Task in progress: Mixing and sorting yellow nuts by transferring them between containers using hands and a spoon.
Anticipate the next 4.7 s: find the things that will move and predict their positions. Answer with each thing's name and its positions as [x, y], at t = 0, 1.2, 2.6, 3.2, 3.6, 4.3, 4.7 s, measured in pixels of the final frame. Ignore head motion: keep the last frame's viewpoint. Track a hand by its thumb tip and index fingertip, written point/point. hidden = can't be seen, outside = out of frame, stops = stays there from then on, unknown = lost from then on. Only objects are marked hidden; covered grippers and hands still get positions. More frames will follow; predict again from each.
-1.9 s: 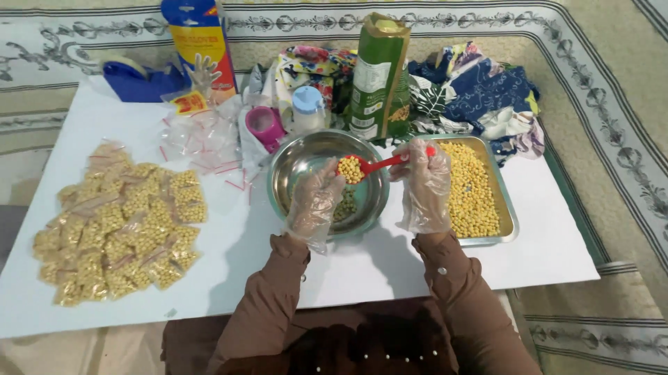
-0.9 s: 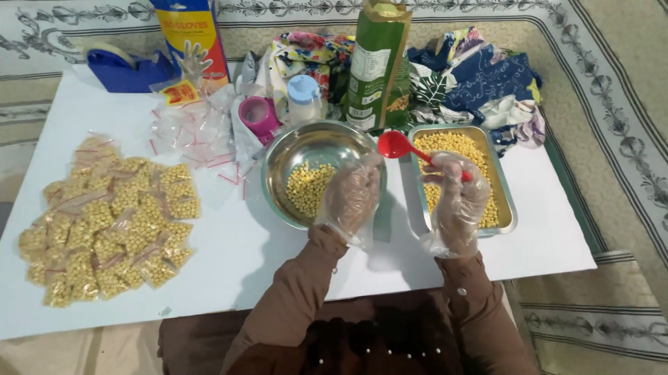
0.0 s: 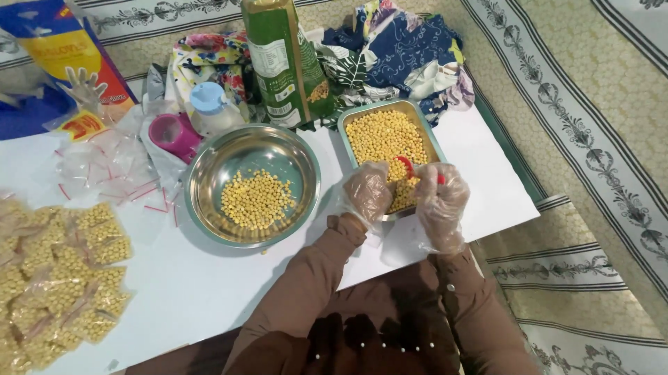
red plastic spoon: [413, 171] [424, 160] [294, 158] [391, 149] [391, 155] [377, 156] [377, 156]
left hand: [394, 185]/[382, 173] [378, 175]/[384, 163] [304, 170]/[301, 149] [393, 171]/[393, 162] [376, 182]/[377, 168] [308, 174]/[300, 162] [216, 126]/[189, 113]
right hand: [429, 162]/[417, 175] [469, 132]/[450, 148] [325, 172]/[315, 168] [387, 174]/[385, 166] [379, 198]/[386, 175] [309, 163]/[302, 141] [230, 108]/[217, 97]

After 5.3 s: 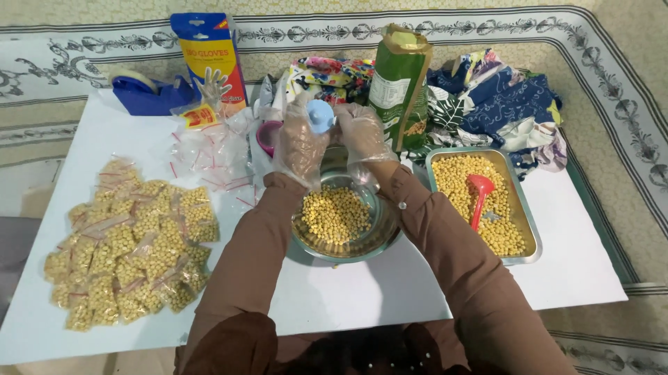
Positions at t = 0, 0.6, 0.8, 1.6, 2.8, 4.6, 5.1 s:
small bottle with blue cap: [320, 121] [337, 135] [334, 137] [332, 146] [323, 127] [324, 119] [324, 119]
bunch of yellow nuts: [335, 216] [335, 216] [335, 216] [335, 216] [335, 216] [348, 218] [342, 220]
left hand: [324, 121]/[308, 103] [312, 173]/[304, 142] [308, 174]/[304, 146] [320, 181]/[324, 144] [338, 130]/[317, 106] [321, 222]/[319, 206] [351, 234]/[332, 208]
right hand: [334, 112]/[329, 112] [317, 129]/[346, 95] [317, 129]/[349, 95] [311, 145]/[342, 107] [337, 137]/[330, 111] [352, 198]/[349, 191] [355, 245]/[351, 188]

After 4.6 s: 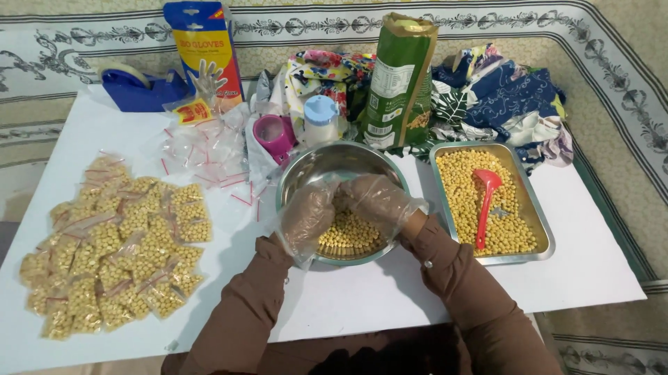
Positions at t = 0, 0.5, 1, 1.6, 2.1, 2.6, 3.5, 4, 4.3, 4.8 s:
left hand: [318, 227]/[316, 210] [349, 238]/[329, 212] [322, 216]/[325, 209] [332, 234]/[328, 206] [309, 262]/[306, 263] [334, 205]/[339, 198] [326, 234]/[334, 211] [332, 197]/[333, 190] [332, 192]/[340, 179] [343, 243]/[325, 208]
right hand: [349, 201]/[345, 193] [352, 249]/[348, 190] [353, 207]/[345, 206] [354, 263]/[349, 201] [364, 208]/[375, 207] [357, 181]/[364, 181] [357, 231]/[357, 206] [344, 197]/[353, 198] [331, 195]/[340, 184] [351, 266]/[353, 192]

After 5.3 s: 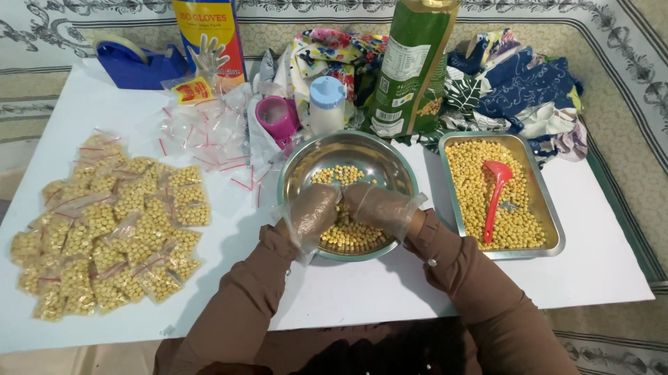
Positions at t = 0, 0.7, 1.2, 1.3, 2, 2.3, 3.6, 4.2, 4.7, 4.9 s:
bunch of yellow nuts: [344, 213] [352, 207] [348, 212] [348, 211] [351, 205] [350, 208] [347, 193] [346, 208] [347, 194] [346, 193]
left hand: [315, 201]/[314, 222] [350, 221]/[342, 179] [382, 199]/[385, 181] [318, 207]/[323, 196] [343, 185]/[345, 173] [351, 240]/[340, 179] [353, 207]/[336, 173] [345, 202]/[347, 179] [336, 184]/[346, 169] [340, 182]/[349, 159]
right hand: [353, 216]/[351, 200] [356, 217]/[356, 185] [350, 193]/[350, 179] [353, 182]/[366, 174] [340, 188]/[358, 178] [358, 240]/[354, 182] [348, 203]/[345, 165] [341, 202]/[350, 171] [345, 175]/[344, 167] [342, 175]/[342, 167]

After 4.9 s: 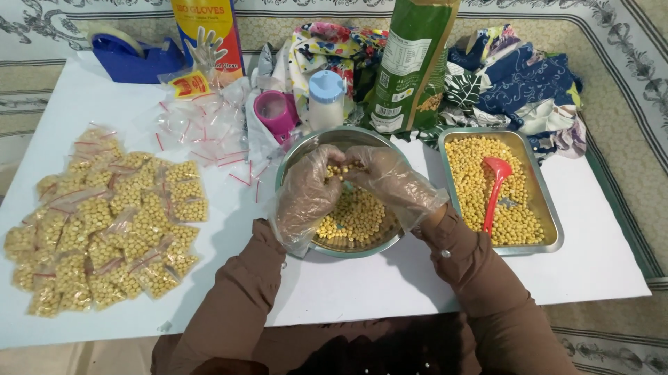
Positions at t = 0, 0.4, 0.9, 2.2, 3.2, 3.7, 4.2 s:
bunch of yellow nuts: [343, 191] [347, 205] [346, 205] [347, 204] [353, 189] [349, 205] [348, 195]
left hand: [338, 179]/[346, 156] [335, 238]/[328, 189] [319, 199]/[312, 211] [331, 193]/[299, 208] [347, 180]/[343, 153] [344, 210]/[334, 188] [330, 178]/[343, 160]
right hand: [340, 172]/[340, 164] [358, 246]/[350, 181] [363, 182]/[371, 186] [338, 227]/[346, 190] [342, 195]/[335, 158] [395, 242]/[384, 222] [360, 170]/[366, 178]

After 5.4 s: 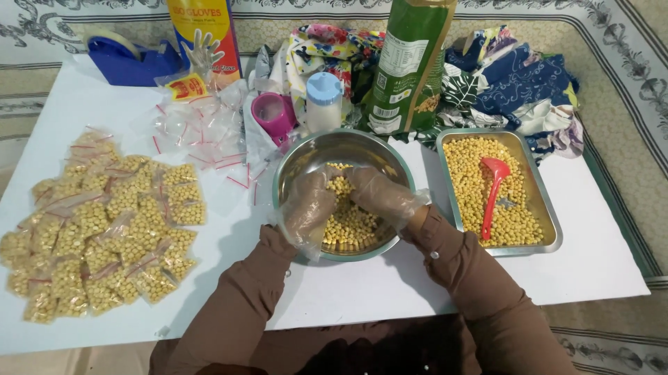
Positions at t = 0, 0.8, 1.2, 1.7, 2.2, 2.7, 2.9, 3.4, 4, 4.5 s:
left hand: [327, 191]/[332, 176] [344, 226]/[339, 181] [325, 173]/[325, 179] [336, 172]/[346, 165] [339, 222]/[329, 192] [316, 203]/[317, 210] [331, 181]/[328, 187] [335, 174]/[346, 157] [331, 212]/[324, 214] [320, 197]/[309, 202]
right hand: [351, 196]/[336, 185] [349, 242]/[340, 171] [351, 216]/[347, 183] [329, 172]/[338, 166] [364, 239]/[348, 176] [341, 207]/[358, 195] [351, 193]/[345, 187] [349, 166]/[346, 157] [342, 228]/[338, 181] [347, 187]/[340, 182]

